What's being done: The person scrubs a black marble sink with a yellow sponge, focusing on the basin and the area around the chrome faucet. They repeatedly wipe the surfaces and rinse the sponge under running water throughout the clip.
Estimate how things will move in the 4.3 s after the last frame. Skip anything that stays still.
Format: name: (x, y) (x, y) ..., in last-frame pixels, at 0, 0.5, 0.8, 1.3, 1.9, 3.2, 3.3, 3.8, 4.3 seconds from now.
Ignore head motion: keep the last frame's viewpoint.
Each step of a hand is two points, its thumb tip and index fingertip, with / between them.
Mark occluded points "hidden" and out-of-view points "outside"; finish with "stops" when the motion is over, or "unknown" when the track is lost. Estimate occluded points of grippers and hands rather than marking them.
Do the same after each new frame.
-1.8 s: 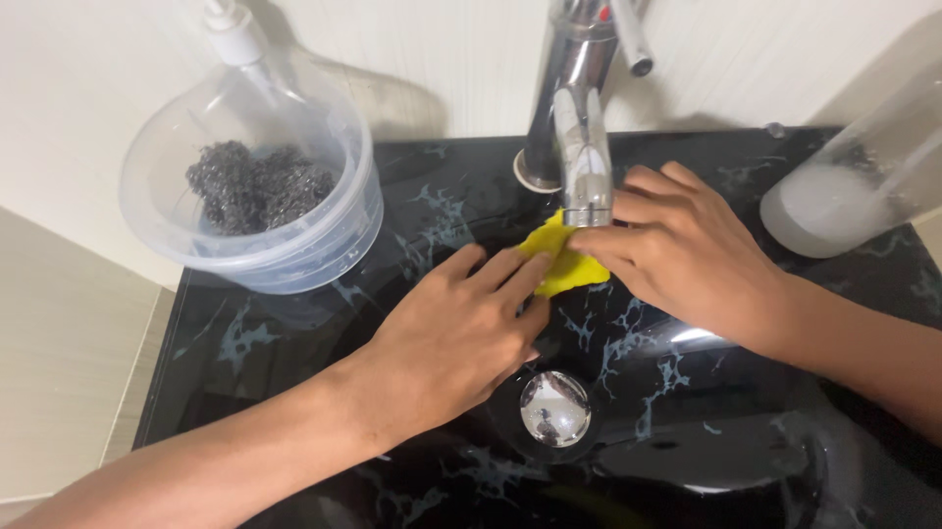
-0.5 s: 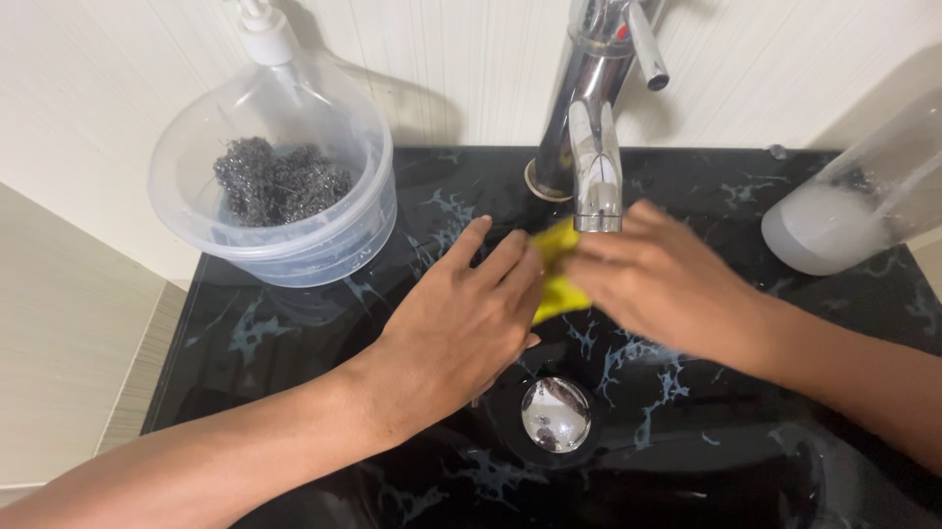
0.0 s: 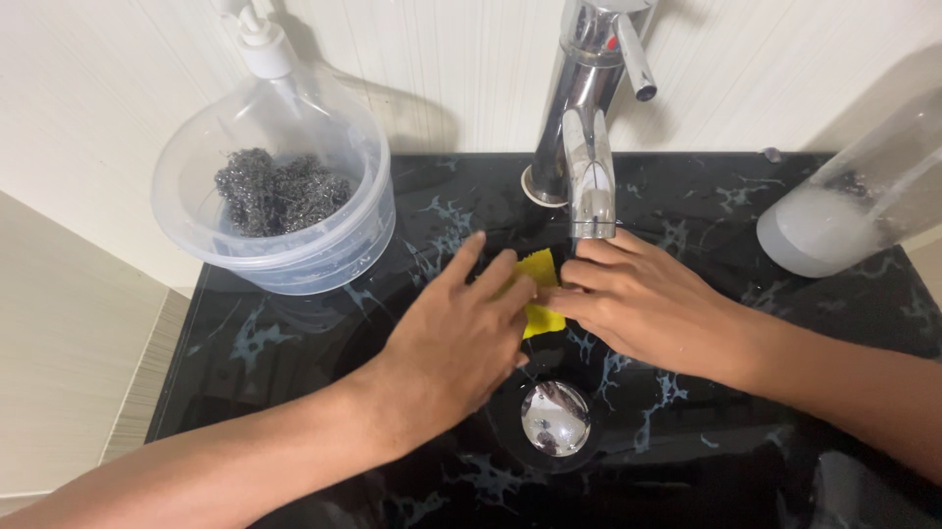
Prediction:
yellow sponge: (539, 292) (541, 295) (535, 306) (535, 336) (540, 271) (540, 300) (539, 291) (526, 320) (505, 384)
left hand: (509, 373)/(496, 318) (520, 382)/(493, 318) (515, 376)/(508, 316) (502, 408)/(492, 353) (481, 345)/(524, 272) (486, 375)/(530, 297) (490, 379)/(531, 296) (481, 404)/(515, 327) (487, 516)/(481, 438)
right hand: (577, 307)/(553, 295) (565, 313)/(551, 293) (567, 329)/(553, 310) (581, 351)/(552, 330) (582, 298)/(560, 274) (597, 324)/(557, 294) (584, 325)/(547, 297) (577, 353)/(531, 322) (587, 387)/(539, 379)

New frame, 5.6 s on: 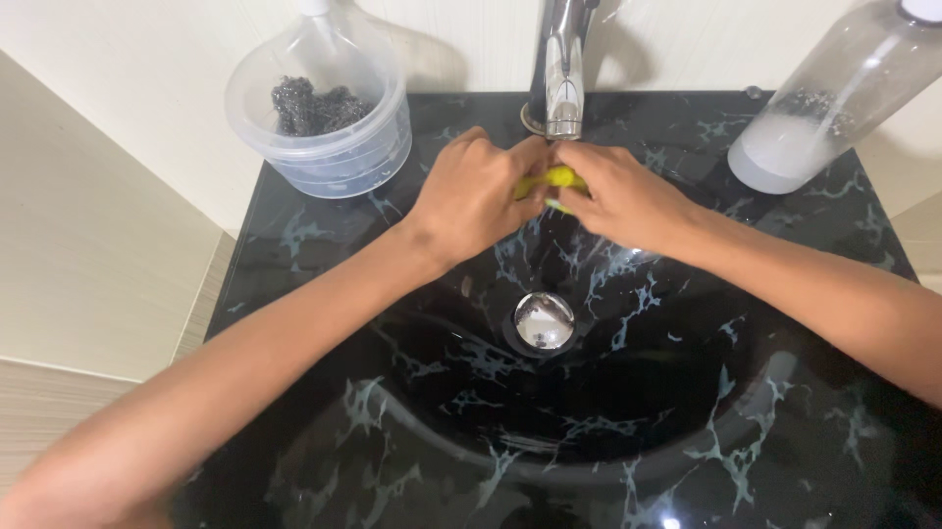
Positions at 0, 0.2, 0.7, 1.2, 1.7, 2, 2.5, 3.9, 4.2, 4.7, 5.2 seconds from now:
yellow sponge: (553, 182) (545, 186) (558, 213) (555, 191) (541, 240) (547, 223) (548, 226) (561, 204) (560, 224) (563, 212) (561, 232)
left hand: (536, 202)/(536, 167) (546, 202)/(533, 179) (528, 204)/(518, 207) (529, 220)/(529, 182) (521, 207)/(520, 195) (517, 210)/(523, 195) (519, 217)/(523, 188) (534, 217)/(527, 189) (530, 230)/(539, 196) (526, 235)/(546, 193) (542, 223)/(548, 196)
right hand: (552, 198)/(559, 180) (565, 193)/(570, 181) (550, 231)/(571, 221) (573, 192)/(561, 181) (569, 243)/(552, 230) (567, 223)/(548, 218) (558, 223)/(548, 207) (602, 205)/(579, 190) (580, 230)/(573, 215) (578, 205)/(576, 189) (571, 219)/(566, 206)

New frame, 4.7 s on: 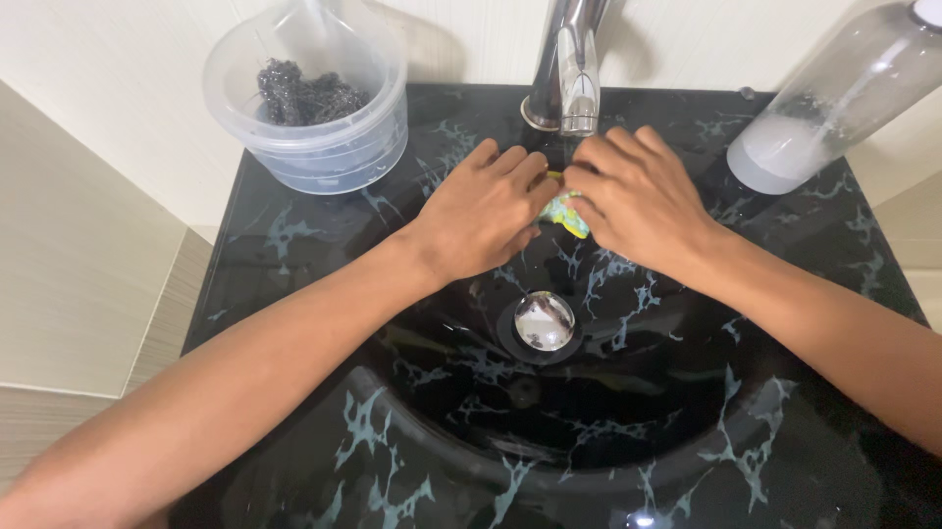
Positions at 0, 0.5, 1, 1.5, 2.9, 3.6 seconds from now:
yellow sponge: (562, 209) (561, 229) (558, 217) (554, 222) (557, 218) (571, 198)
left hand: (525, 232)/(546, 189) (541, 220)/(549, 192) (510, 226)/(538, 195) (531, 239)/(548, 201) (521, 226)/(528, 206) (556, 224)/(552, 196)
right hand: (577, 201)/(575, 185) (571, 215)/(566, 202) (566, 231)/(564, 217) (570, 231)/(566, 220) (579, 220)/(577, 213) (574, 234)/(585, 199)

